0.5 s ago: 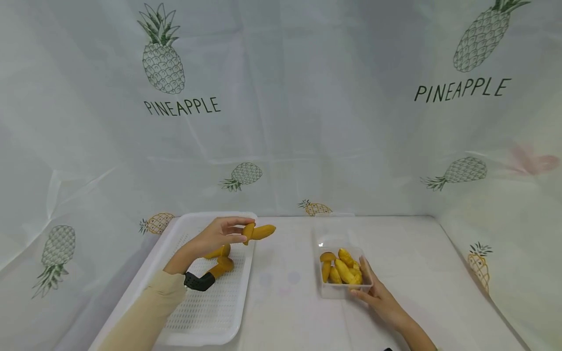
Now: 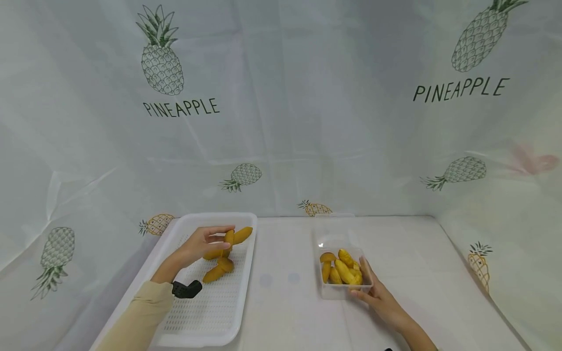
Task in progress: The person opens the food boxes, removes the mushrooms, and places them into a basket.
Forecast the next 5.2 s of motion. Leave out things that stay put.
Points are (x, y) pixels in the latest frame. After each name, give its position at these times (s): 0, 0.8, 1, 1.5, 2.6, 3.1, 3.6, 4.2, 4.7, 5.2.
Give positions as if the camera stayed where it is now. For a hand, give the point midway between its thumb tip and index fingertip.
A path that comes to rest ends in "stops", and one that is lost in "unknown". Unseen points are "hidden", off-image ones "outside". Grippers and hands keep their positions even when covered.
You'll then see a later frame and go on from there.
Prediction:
yellow mushroom with thick tapered stem: (239, 236) (241, 242) (241, 242) (243, 246) stops
left hand: (230, 238) (237, 250) (239, 250) (241, 253) (247, 229) (272, 227) (304, 237) (330, 253) (336, 260) (338, 263)

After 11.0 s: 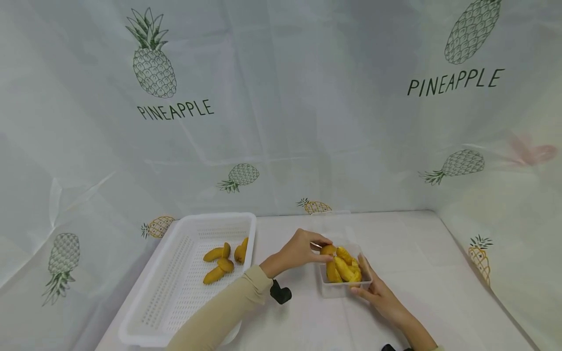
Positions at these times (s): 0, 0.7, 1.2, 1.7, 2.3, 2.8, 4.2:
slender yellow mushroom with brownish cap: (329, 258) (310, 242) (275, 228) (244, 222) (223, 227) (221, 236) (221, 240)
left hand: (336, 256) (310, 234) (271, 221) (235, 216) (213, 223) (210, 232) (207, 227)

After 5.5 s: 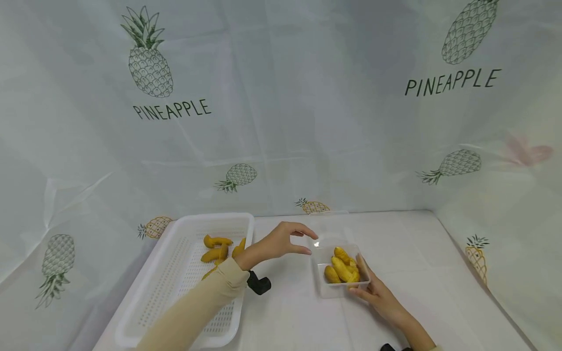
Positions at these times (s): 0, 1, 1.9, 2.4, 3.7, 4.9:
large yellow mushroom with round cap: (342, 270) (344, 269) (342, 271) (342, 271) (343, 271) (320, 251)
left hand: (317, 249) (347, 274) (348, 279) (348, 281) (348, 278) (323, 256)

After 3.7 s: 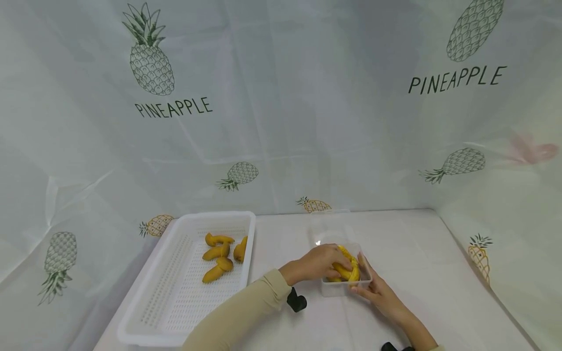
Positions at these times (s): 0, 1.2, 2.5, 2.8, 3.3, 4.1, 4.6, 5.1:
large yellow mushroom with round cap: (344, 270) (322, 250) (259, 232) (250, 235) (236, 245) (225, 260) (225, 269) (227, 276)
left hand: (350, 277) (325, 255) (258, 236) (249, 240) (236, 249) (223, 265) (224, 275) (225, 283)

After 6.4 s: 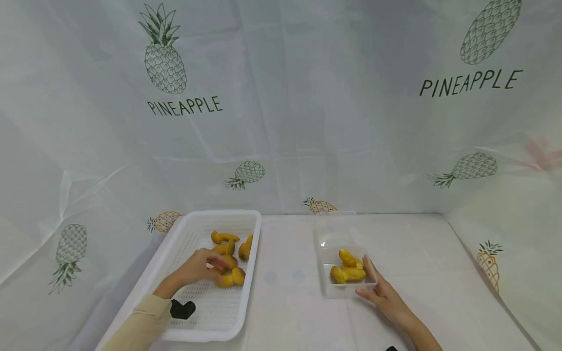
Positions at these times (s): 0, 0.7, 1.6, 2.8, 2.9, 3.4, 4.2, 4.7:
left hand: (224, 276) (251, 241) (322, 251) (357, 275) (358, 275) (359, 279) (363, 282) (365, 276)

